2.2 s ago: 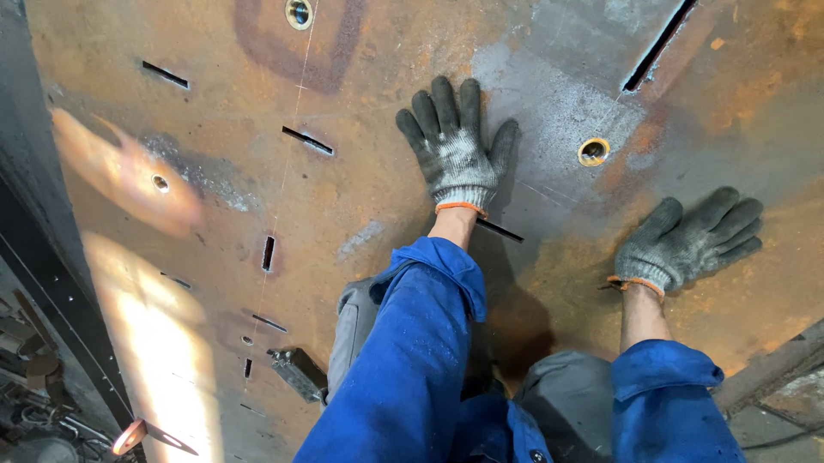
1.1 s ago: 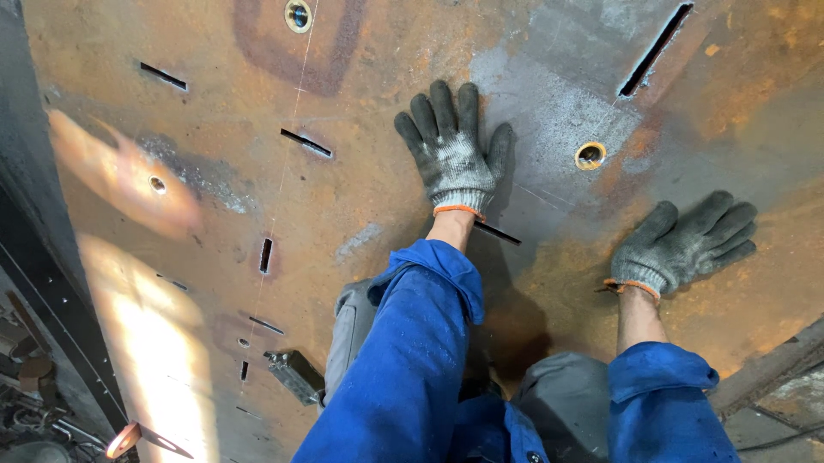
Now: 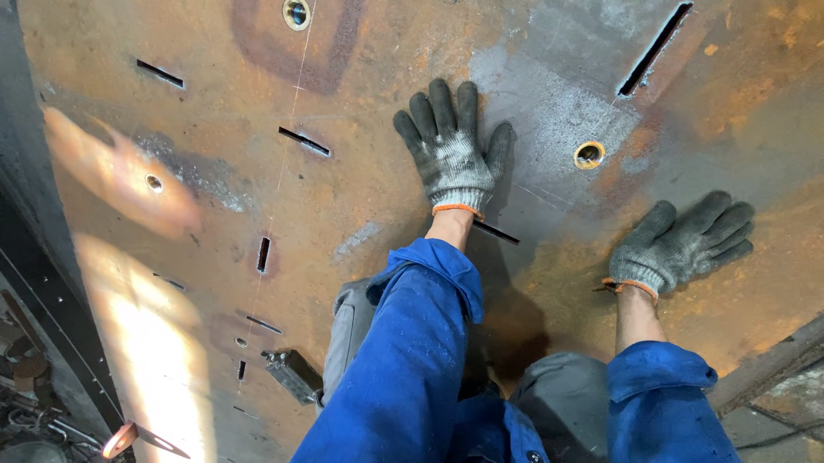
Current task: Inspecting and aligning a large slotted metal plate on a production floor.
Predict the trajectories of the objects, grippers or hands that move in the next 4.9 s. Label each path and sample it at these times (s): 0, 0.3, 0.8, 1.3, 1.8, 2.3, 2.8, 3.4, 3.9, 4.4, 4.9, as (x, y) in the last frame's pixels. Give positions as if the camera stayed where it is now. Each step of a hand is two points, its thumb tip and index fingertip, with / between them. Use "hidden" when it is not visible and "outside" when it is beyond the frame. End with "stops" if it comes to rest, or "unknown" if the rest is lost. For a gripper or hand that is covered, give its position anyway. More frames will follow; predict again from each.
left hand: (506, 132)/(465, 87) (507, 130)/(466, 86) (509, 132)/(472, 87) (522, 135)/(487, 91) (515, 128)/(494, 87) (523, 163)/(521, 112) (502, 245)/(509, 208) (489, 246)/(497, 204) (483, 238)/(489, 196) stops
right hand: (661, 209)/(727, 194) (663, 208)/(728, 194) (663, 211)/(724, 204) (668, 219)/(734, 213) (686, 220)/(757, 219) (700, 225)/(773, 217) (672, 266)/(757, 243) (702, 296)/(748, 267) (711, 299)/(729, 290) (721, 309)/(740, 307) (717, 320)/(735, 313)

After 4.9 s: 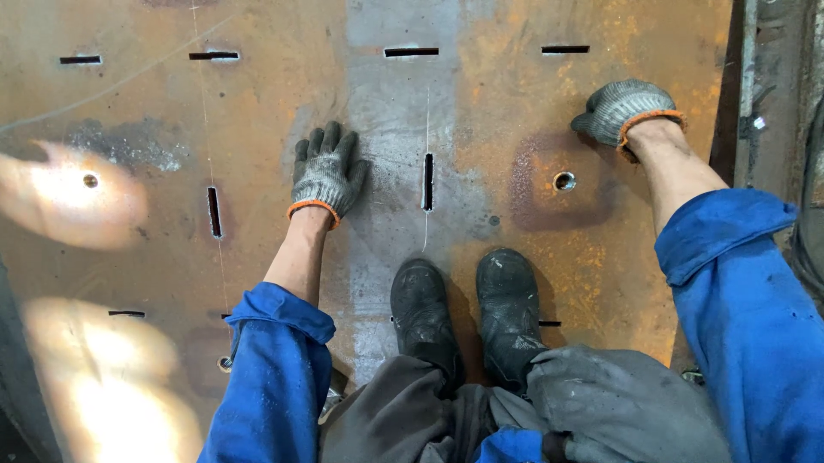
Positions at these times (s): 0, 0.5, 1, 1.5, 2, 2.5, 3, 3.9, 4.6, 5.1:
left hand: (364, 164)/(350, 134) (363, 163)/(349, 133) (365, 160)/(351, 130) (363, 160)/(350, 128) (361, 160)/(347, 129) (361, 163)/(347, 130) (359, 163)/(347, 132) (432, 195)/(424, 174) (415, 185)/(409, 146) (399, 184)/(388, 145)
right hand: (579, 124)/(595, 118) (584, 120)/(595, 115) (601, 112)/(594, 105) (605, 113)/(585, 98) (592, 110)/(590, 105) (585, 112)/(582, 104) (565, 103)/(565, 90) (457, 175)/(455, 150) (474, 161)/(474, 146) (486, 170)/(471, 135)

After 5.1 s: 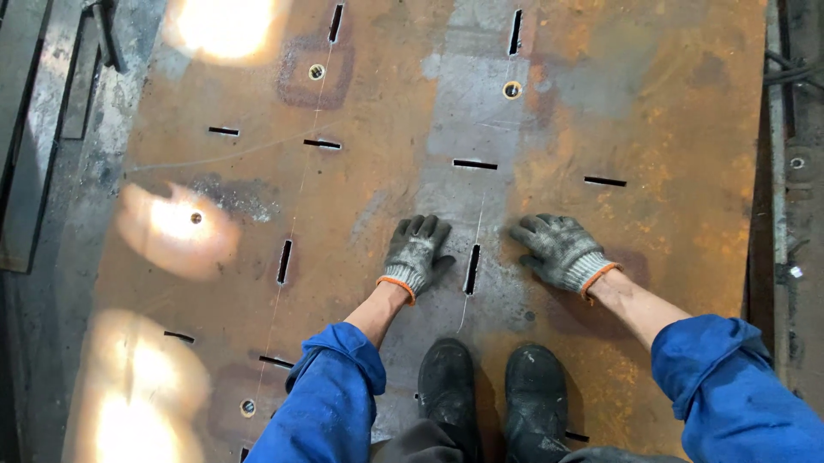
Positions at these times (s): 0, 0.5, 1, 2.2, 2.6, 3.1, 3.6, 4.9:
left hand: (447, 261)/(444, 227) (445, 261)/(443, 228) (441, 261)/(439, 229) (436, 259)/(436, 227) (439, 260)/(437, 227) (440, 258)/(438, 226) (441, 256)/(441, 226) (467, 288)/(478, 229)
right hand: (525, 261)/(515, 231) (530, 273)/(516, 243) (527, 270)/(513, 242) (520, 264)/(507, 237) (521, 263)/(510, 237) (526, 265)/(514, 238) (527, 265)/(515, 236) (504, 282)/(488, 228)

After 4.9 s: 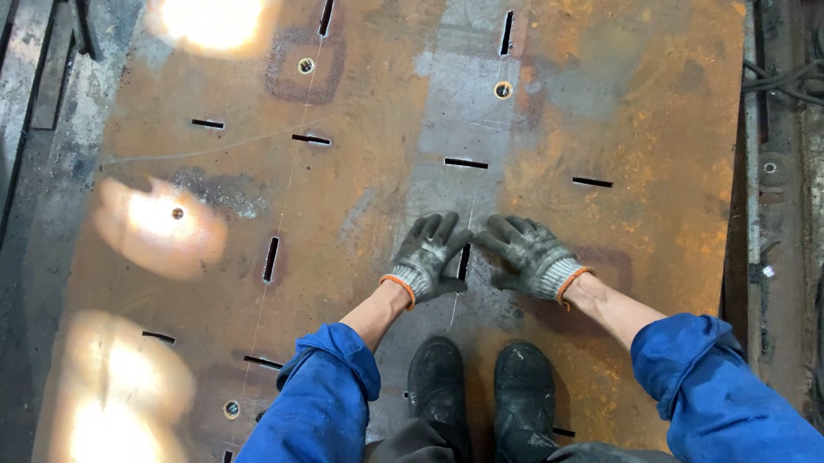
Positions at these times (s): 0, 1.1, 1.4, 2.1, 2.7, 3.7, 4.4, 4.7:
right hand: (496, 283)/(479, 232) (517, 272)/(496, 229) (518, 272)/(497, 226) (523, 270)/(504, 227) (520, 271)/(505, 234) stops

